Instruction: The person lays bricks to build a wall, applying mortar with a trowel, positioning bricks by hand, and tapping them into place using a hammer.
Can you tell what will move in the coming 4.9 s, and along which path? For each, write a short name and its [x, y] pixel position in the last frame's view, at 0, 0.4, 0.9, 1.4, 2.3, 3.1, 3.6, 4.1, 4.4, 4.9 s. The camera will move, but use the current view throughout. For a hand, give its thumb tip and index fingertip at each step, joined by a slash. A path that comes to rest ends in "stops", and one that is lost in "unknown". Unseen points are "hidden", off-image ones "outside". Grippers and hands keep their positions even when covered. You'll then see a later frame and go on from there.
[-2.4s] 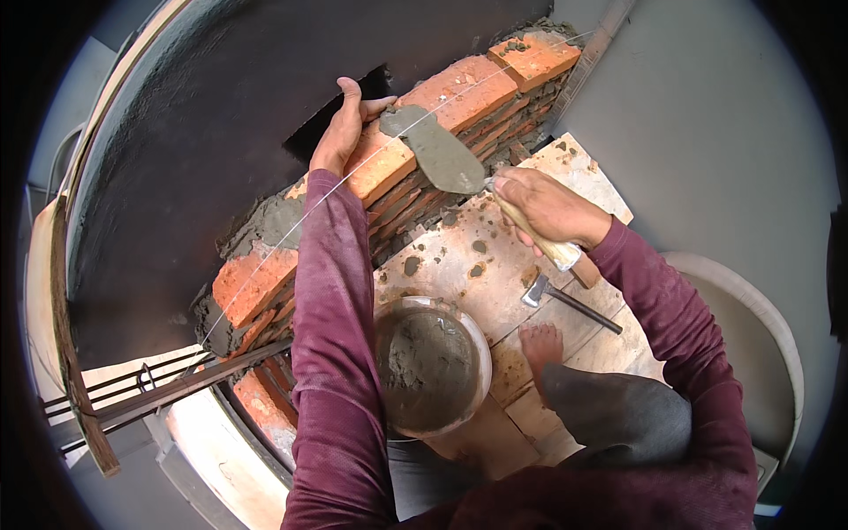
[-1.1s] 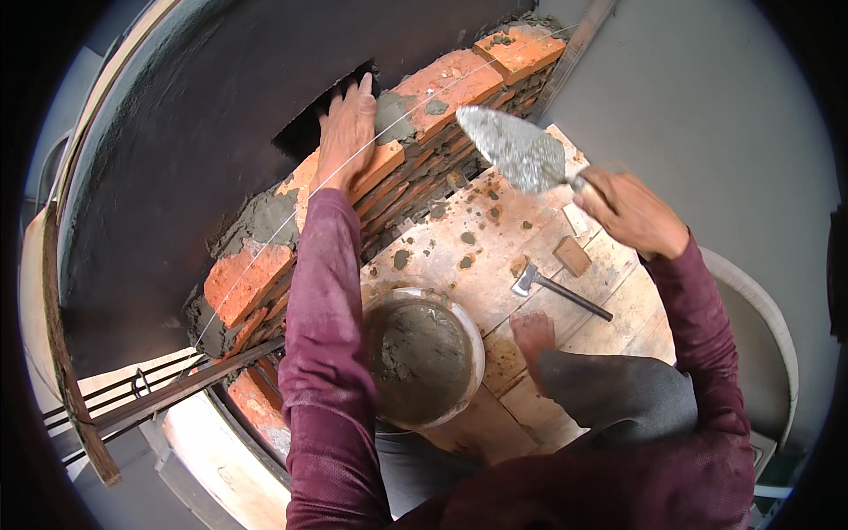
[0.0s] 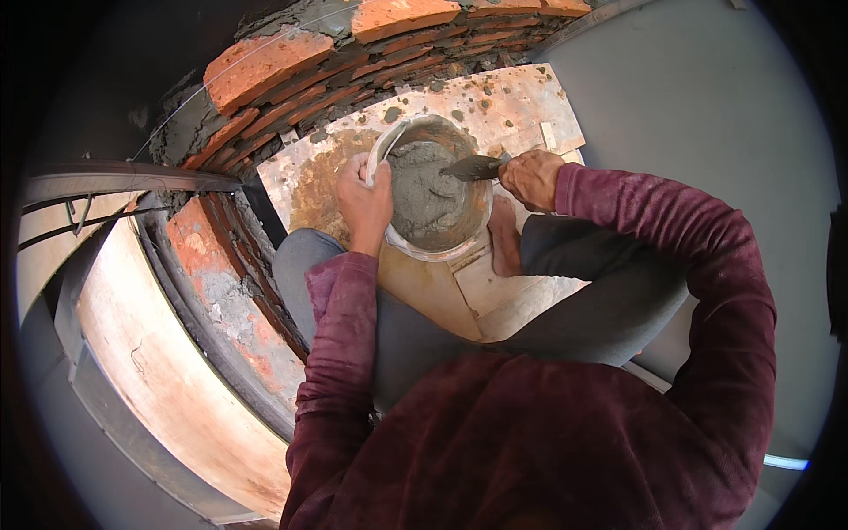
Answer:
steel trowel with wooden handle: [480, 168] [459, 220] [498, 183] outside [587, 12] [586, 20] [582, 24] [570, 28] [554, 19] [566, 8]
mortar bucket with white rim: [431, 188] [440, 189] [408, 191] [394, 198] stops
left hand: [385, 165]/[379, 162] [402, 162]/[396, 162] [312, 173]/[328, 177] [321, 179]/[315, 185] unknown
right hand: [516, 189]/[518, 179] [498, 226]/[487, 219] [546, 201]/[530, 197] [639, 29]/[640, 28] [604, 47]/[606, 45] [596, 50]/[599, 57] [595, 63]/[600, 60] [580, 67]/[583, 67] [572, 44]/[577, 48] [576, 17]/[570, 26]

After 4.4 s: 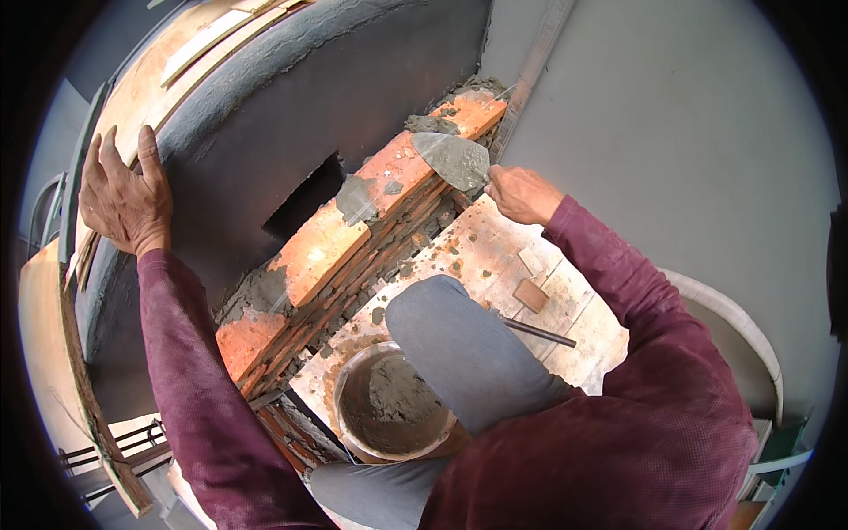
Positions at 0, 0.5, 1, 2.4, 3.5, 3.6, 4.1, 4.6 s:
steel trowel with wooden handle: [464, 164] [474, 133] [482, 128] [474, 124] [499, 108] [494, 131] [435, 304] [443, 329]
mortar bucket with white rim: [395, 401] [395, 401] [395, 401] [395, 401] [395, 401] [395, 401] [398, 389] [420, 370]
left hand: [146, 131]/[109, 128] [149, 130]/[115, 126] [147, 132]/[114, 129] [153, 135]/[119, 130] [229, 308]/[213, 281] [324, 411]/[304, 394] [349, 415]/[350, 422] [369, 358]/[358, 358]
right hand: [492, 185]/[503, 179] [487, 138]/[488, 151] [505, 140]/[514, 140] [494, 120]/[496, 138] [519, 137]/[526, 140] [513, 136]/[517, 150] [490, 286]/[477, 273] [474, 309]/[469, 299]

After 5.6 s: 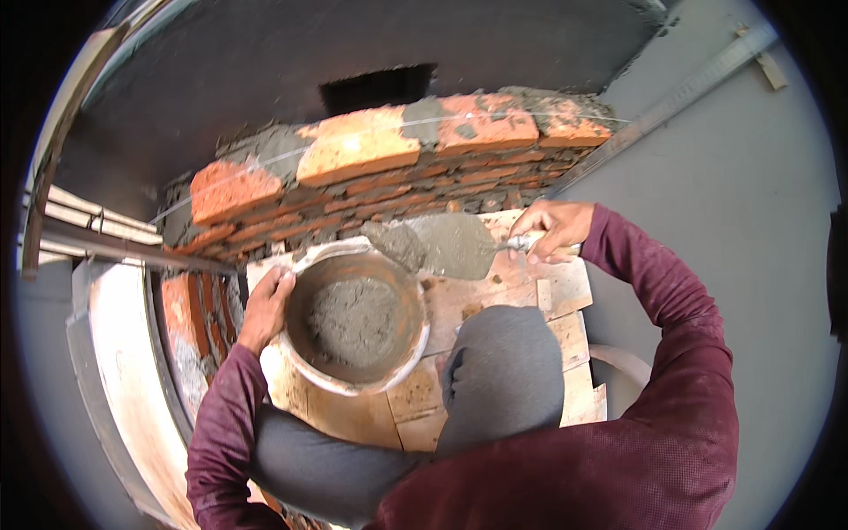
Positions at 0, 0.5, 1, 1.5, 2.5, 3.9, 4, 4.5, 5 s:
steel trowel with wooden handle: [470, 246] [537, 73] [524, 77] [529, 59] [586, 78] [539, 71] [532, 85] [542, 92] [619, 97]
mortar bucket with white rim: [352, 318] [354, 319] [348, 319] [344, 319] [345, 317] [332, 320] [332, 320] [332, 320] [338, 309]
left hand: [288, 277]/[290, 279] [288, 280]/[290, 287] [282, 281]/[284, 287] [280, 283]/[283, 288] [282, 280]/[285, 284] [406, 95]/[404, 110] [410, 92]/[405, 106] [392, 50]/[376, 78] [260, 328]/[265, 328]
right hand: [530, 266]/[514, 259] [586, 95]/[583, 85] [574, 86]/[567, 83] [595, 72]/[584, 66] [623, 92]/[629, 86] [579, 85]/[583, 85] [572, 91]/[576, 89] [601, 94]/[602, 89] [687, 114]/[684, 90]

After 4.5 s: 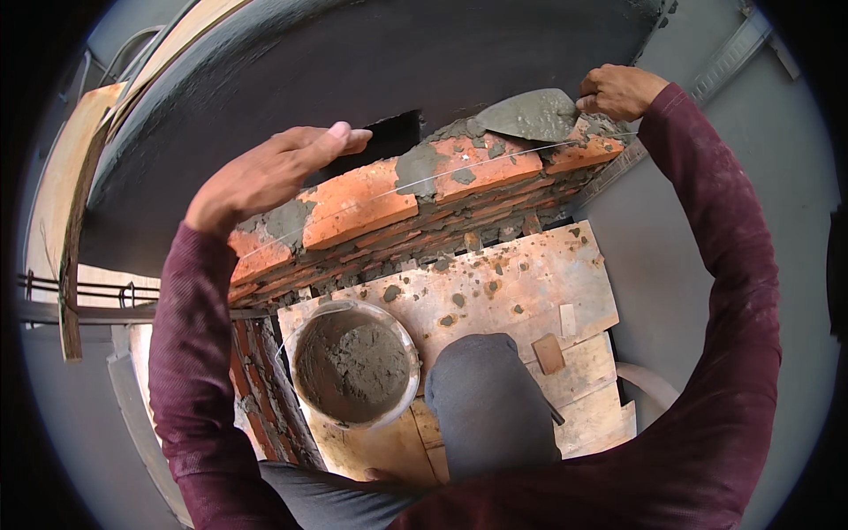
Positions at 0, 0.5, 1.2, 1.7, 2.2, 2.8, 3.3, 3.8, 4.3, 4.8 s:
steel trowel with wooden handle: [543, 115] [609, 136] [317, 356] [370, 382] [364, 392] [123, 335] [134, 313] [144, 326] [140, 317] [159, 302]
mortar bucket with white rim: [355, 364] [363, 355] [320, 382] [323, 378] [308, 378] [334, 385] [318, 380] stops
left hand: [353, 132]/[358, 146] [294, 375]/[301, 370] [273, 370]/[280, 380] [279, 363]/[286, 365] [258, 381]/[270, 385] [289, 382]/[295, 385] [228, 327]/[247, 310] [219, 301]/[238, 273] [224, 296]/[235, 275] [206, 367]/[231, 338]
right hand: [605, 108]/[606, 100] [694, 138]/[689, 107] [369, 347]/[372, 333] [410, 388]/[403, 373] [405, 391]/[401, 387] [189, 270]/[205, 254] [205, 218]/[207, 211] [207, 221]/[202, 212] [206, 205]/[200, 203] [234, 206]/[202, 200]

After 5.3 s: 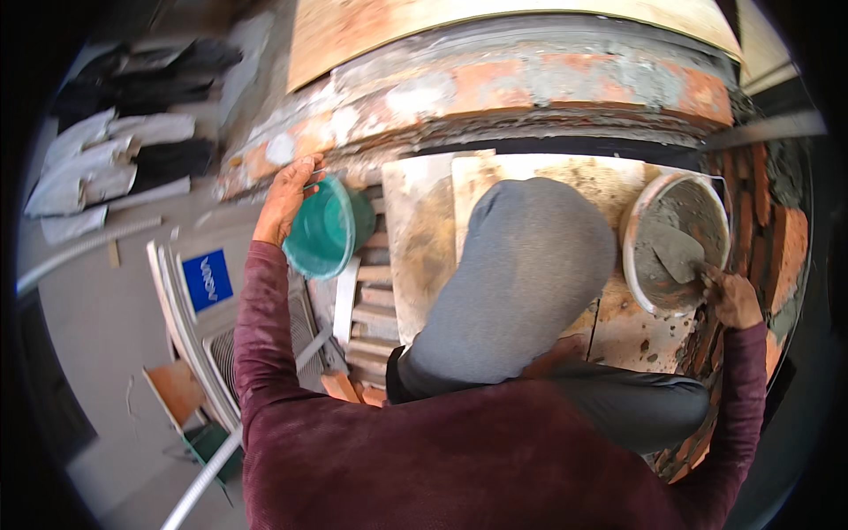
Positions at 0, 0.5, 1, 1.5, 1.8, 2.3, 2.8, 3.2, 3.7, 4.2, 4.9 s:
steel trowel with wooden handle: [684, 258] [687, 234] [703, 252] stops
dark-handled brick hammer: [608, 377] [608, 377] [608, 377] [608, 377] [608, 377] [608, 377] [608, 377] [607, 337] [600, 273] [596, 279] [616, 282]
orange clay brick: hidden [345, 394] [339, 382] [333, 367] [326, 350] [413, 87] [501, 175] [522, 202] [537, 210] [546, 232] [551, 234]
left hand: [307, 160]/[319, 159] [363, 415]/[362, 418] [356, 386]/[330, 372] [341, 397]/[321, 391] [343, 372]/[304, 339] [364, 80]/[376, 76] [466, 142]/[475, 146] [492, 167]/[492, 179] [508, 192]/[513, 178] [525, 216]/[530, 207] [531, 224]/[536, 213]
right hand: [710, 292]/[706, 269] [732, 221]/[721, 222] [747, 258]/[737, 230] [690, 360]/[701, 342] [634, 383]/[644, 372] [557, 397]/[557, 397] [532, 389]/[529, 398] [555, 392]/[552, 399] [603, 313]/[603, 311] [596, 316]/[605, 314] [602, 319]/[610, 311]

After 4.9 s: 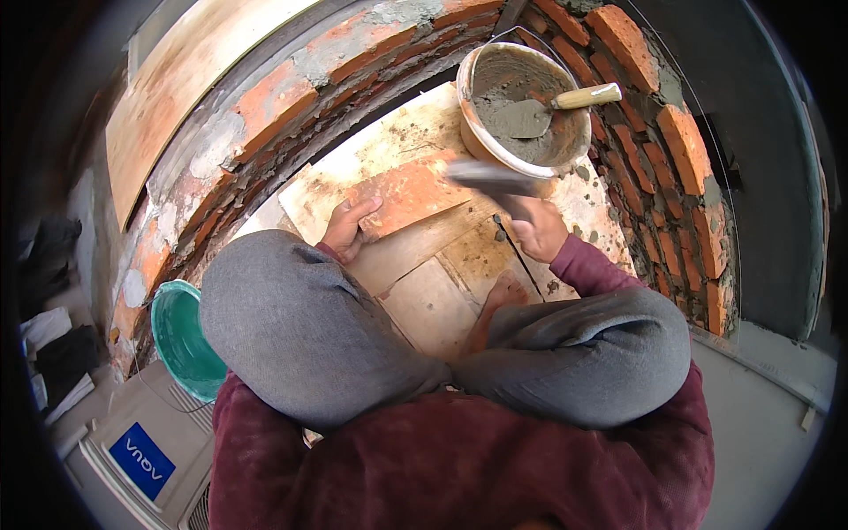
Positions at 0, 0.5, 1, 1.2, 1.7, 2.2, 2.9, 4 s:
dark-handled brick hammer: [493, 180] [463, 199] [479, 165] [516, 212] [568, 227] [532, 263] stops
orange clay brick: [401, 196] [406, 203] [392, 198] [344, 205] [423, 1] hidden outside outside
left hand: [378, 203]/[379, 194] [381, 207]/[384, 197] [372, 195]/[382, 186] [329, 204]/[339, 189] outside unknown
right hand: [509, 221]/[511, 215] [499, 223]/[514, 220] [506, 204]/[516, 205] [542, 240]/[553, 243] [583, 221]/[574, 230] unknown

